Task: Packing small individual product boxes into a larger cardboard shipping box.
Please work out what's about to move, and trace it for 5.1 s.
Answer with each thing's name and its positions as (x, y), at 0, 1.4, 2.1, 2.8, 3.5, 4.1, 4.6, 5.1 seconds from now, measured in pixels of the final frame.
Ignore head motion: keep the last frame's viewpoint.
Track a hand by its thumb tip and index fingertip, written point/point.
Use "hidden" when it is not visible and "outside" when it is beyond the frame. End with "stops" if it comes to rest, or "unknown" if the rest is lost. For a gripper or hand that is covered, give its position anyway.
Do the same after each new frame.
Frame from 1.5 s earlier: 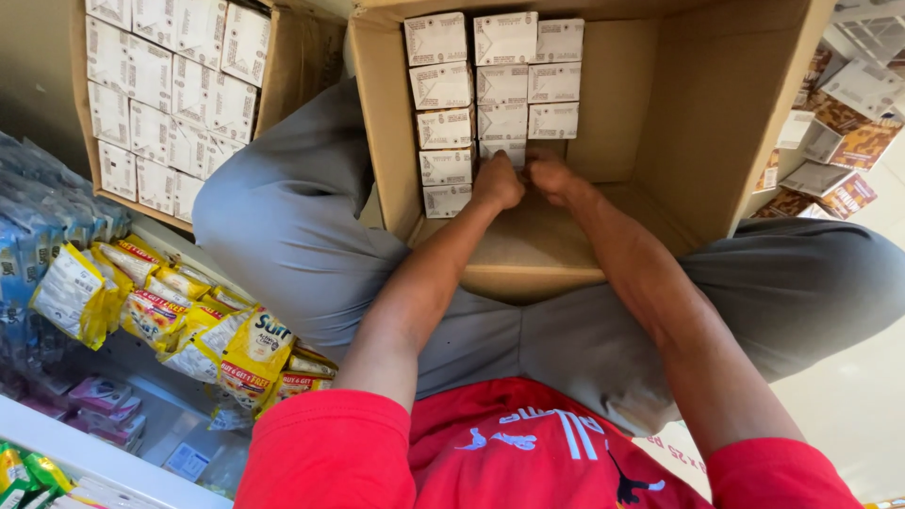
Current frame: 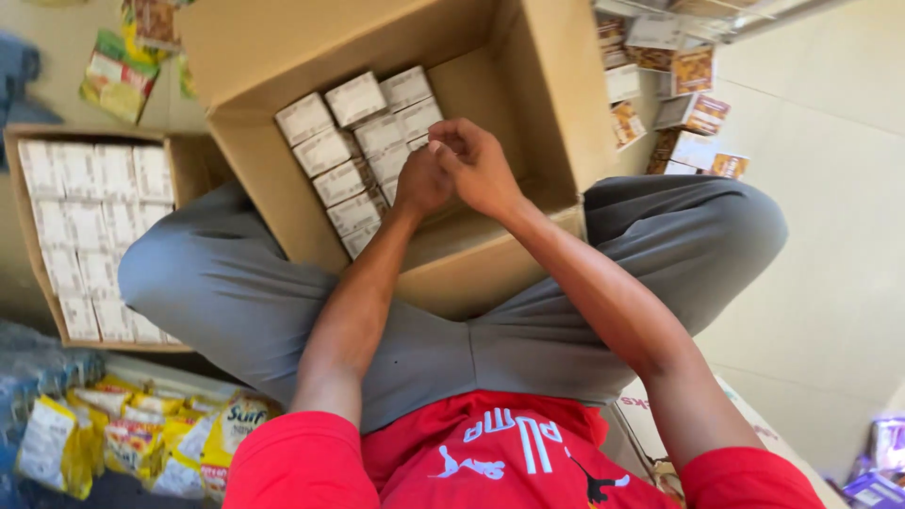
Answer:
small brown and white Commando box: hidden (647, 192) (660, 189) (662, 196) (709, 199) (643, 236) (345, 231) (360, 217)
left hand: (457, 169)/(467, 149) (603, 168)/(582, 144) (590, 179)/(578, 159) (603, 170)/(597, 141) (609, 177)/(601, 148) (558, 281)/(574, 182) (313, 226)/(337, 200) (345, 235)/(340, 213)
right hand: (438, 147)/(435, 134) (649, 220)/(679, 222) (646, 202)/(694, 204) (656, 203)/(672, 210) (715, 216)/(722, 217) (620, 282)/(683, 230) (344, 283)/(364, 198) (379, 236)/(370, 215)

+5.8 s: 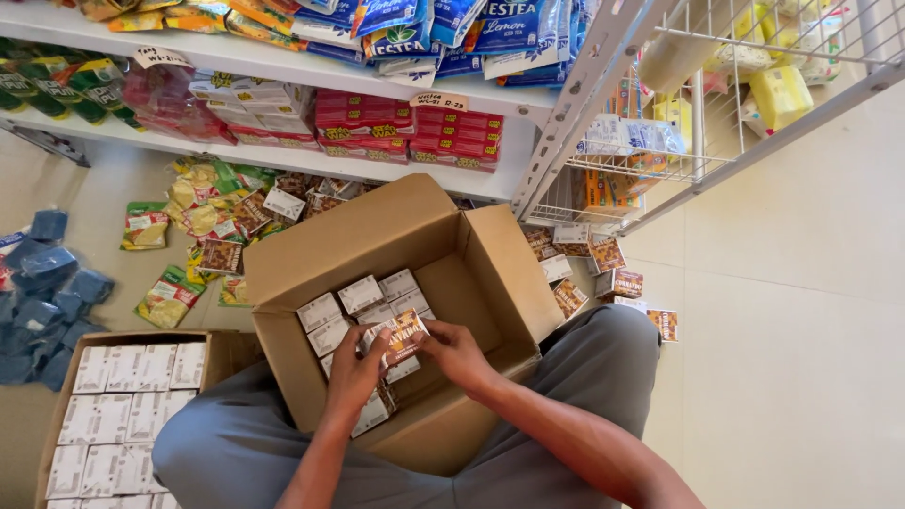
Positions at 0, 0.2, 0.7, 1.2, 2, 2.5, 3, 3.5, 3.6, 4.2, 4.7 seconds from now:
small brown and white Commando box: (394, 338) (394, 341) (393, 339) (392, 331) (400, 318) (392, 300) (431, 323) (445, 342) (443, 337) (451, 329) (444, 338)
left hand: (386, 333)/(384, 332) (387, 336)/(383, 332) (382, 334)/(379, 328) (376, 332)/(360, 320) (398, 342)/(360, 294) (382, 316)/(355, 298) (437, 334)/(407, 318) (424, 335)/(420, 318) (422, 331)/(412, 315) (427, 328)/(425, 336) (423, 334)/(418, 332)
right hand: (418, 334)/(409, 326) (421, 330)/(411, 327) (423, 326)/(415, 327) (417, 328)/(414, 328) (417, 316)/(411, 300) (413, 304)/(403, 298) (419, 303)/(426, 311) (434, 316)/(433, 307) (438, 313)/(431, 307) (445, 310)/(443, 317) (444, 327)/(444, 328)

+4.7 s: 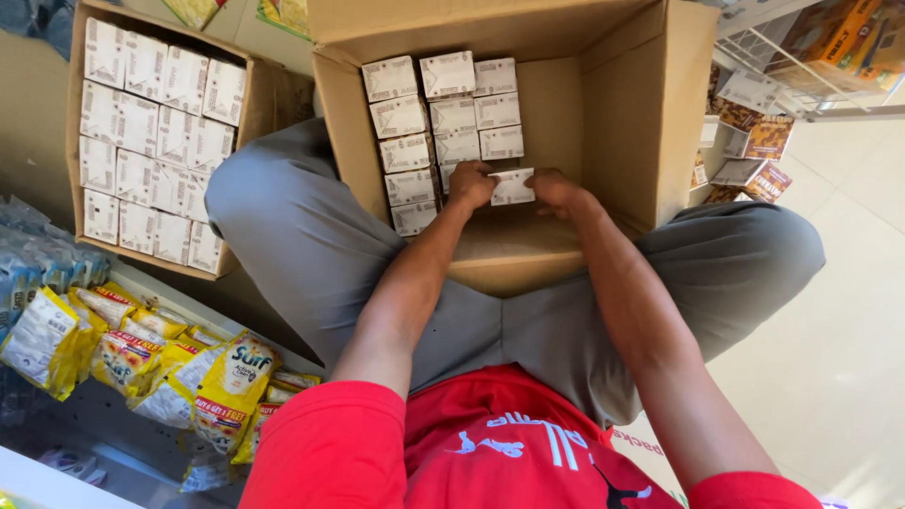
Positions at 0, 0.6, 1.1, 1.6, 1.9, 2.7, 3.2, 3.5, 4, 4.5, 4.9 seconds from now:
small brown and white Commando box: (512, 187) (520, 178) (509, 175) (505, 174) (498, 177) (481, 198) stops
small brown and white Commando box: hidden hidden hidden hidden hidden hidden (664, 273) (678, 278) (732, 275) (884, 293) (558, 228)
left hand: (499, 179)/(492, 172) (508, 179)/(500, 159) (500, 178)/(495, 154) (501, 206)/(507, 186) (495, 200)/(504, 185) (763, 216)/(780, 181) (698, 227)/(687, 212) (686, 240)/(676, 219) (723, 243)/(712, 229) (845, 241)/(845, 230) (516, 228)/(557, 155)
right hand: (526, 181)/(523, 180) (534, 168)/(535, 173) (522, 183)/(512, 166) (521, 179)/(510, 165) (515, 164)/(521, 154) (839, 297)/(847, 278) (655, 277)/(680, 272) (673, 275)/(682, 279) (717, 288)/(742, 283) (836, 332)/outside (562, 274)/(640, 184)

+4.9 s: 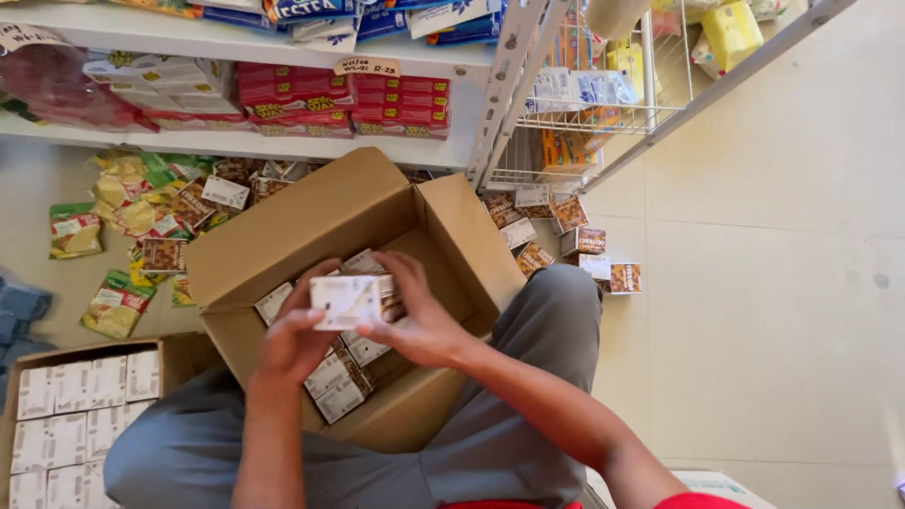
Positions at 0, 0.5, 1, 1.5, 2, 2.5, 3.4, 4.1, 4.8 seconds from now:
small brown and white Commando box: (352, 301) (339, 318) (346, 317) (348, 317) (352, 317) (353, 315) (369, 335) (376, 350) (377, 342)
left hand: (319, 314)/(339, 263) (316, 334)/(316, 309) (324, 325)/(325, 312) (328, 324)/(328, 315) (333, 323)/(330, 317) (337, 321)/(330, 318) (350, 322)/(341, 333) (361, 337)/(355, 362) (361, 335)/(356, 365)
right hand: (365, 326)/(380, 253) (343, 317)/(366, 282) (349, 312)/(376, 292) (351, 312)/(379, 298) (354, 311)/(380, 301) (355, 309)/(378, 299) (365, 316)/(391, 322) (370, 329)/(398, 347) (380, 320)/(390, 331)

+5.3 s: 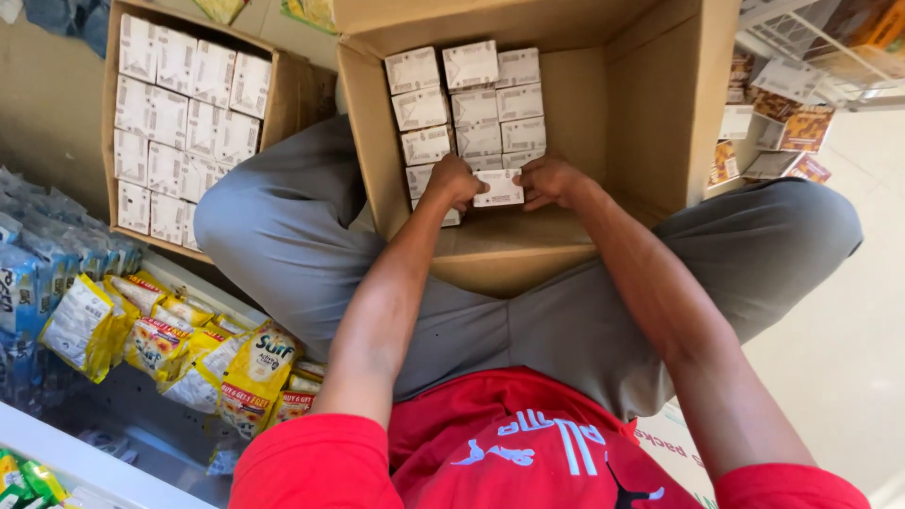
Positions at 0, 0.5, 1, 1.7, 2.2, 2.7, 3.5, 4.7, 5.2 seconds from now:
small brown and white Commando box: (498, 188) (504, 194) (516, 185) (492, 196) (483, 185) (482, 193) (480, 207) stops
small brown and white Commando box: (723, 163) (723, 163) (723, 163) (723, 163) (723, 163) (723, 163) (723, 163) (763, 200) outside
left hand: (489, 188)/(471, 187) (491, 189)/(485, 169) (505, 167)/(493, 153) (481, 190)/(481, 185) (490, 219)/(493, 213) (500, 188)/(511, 171) (684, 199)/(675, 187) (736, 200)/(751, 180) (901, 238)/outside
right hand: (513, 178)/(513, 179) (503, 201)/(507, 184) (507, 174)/(510, 179) (510, 207)/(500, 198) (507, 207)/(493, 194) (521, 162)/(514, 129) (736, 221)/(735, 217) (798, 207)/(763, 197) outside

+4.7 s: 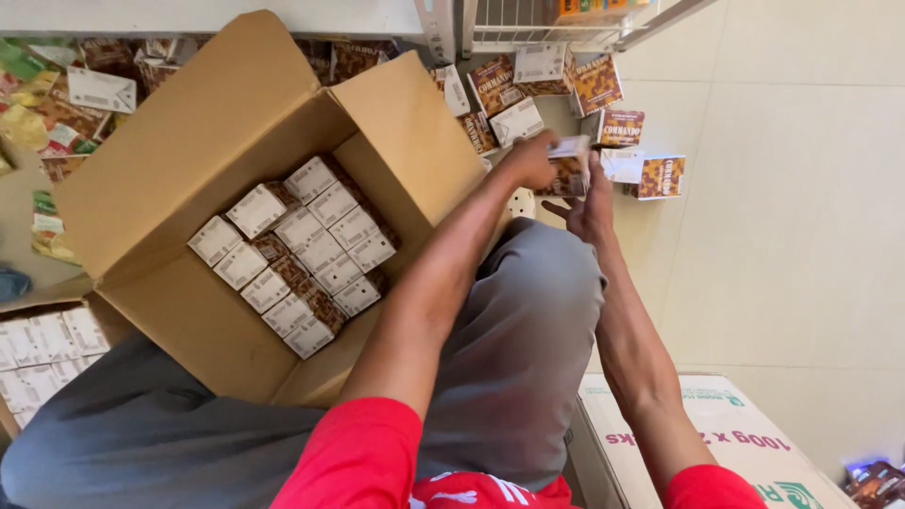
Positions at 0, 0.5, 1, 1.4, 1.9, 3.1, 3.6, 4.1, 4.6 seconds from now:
small brown and white Commando box: (566, 165) (538, 198) (270, 336) (220, 303) (207, 259) (391, 260) stops
left hand: (549, 174)/(556, 148) (494, 244)/(490, 161) (250, 342)/(245, 317) (194, 322)/(196, 276) (186, 280)/(185, 244) (372, 275)/(369, 257) (376, 273)/(369, 254) (382, 264)/(376, 252) (375, 273)/(373, 261)
right hand: (595, 158)/(574, 158) (595, 211)/(619, 185) (259, 293)/(267, 265) (230, 289)/(237, 244) (244, 270)/(250, 224) (403, 236)/(410, 238) (413, 239)/(418, 243) (414, 240)/(409, 242) (413, 249)/(402, 244)

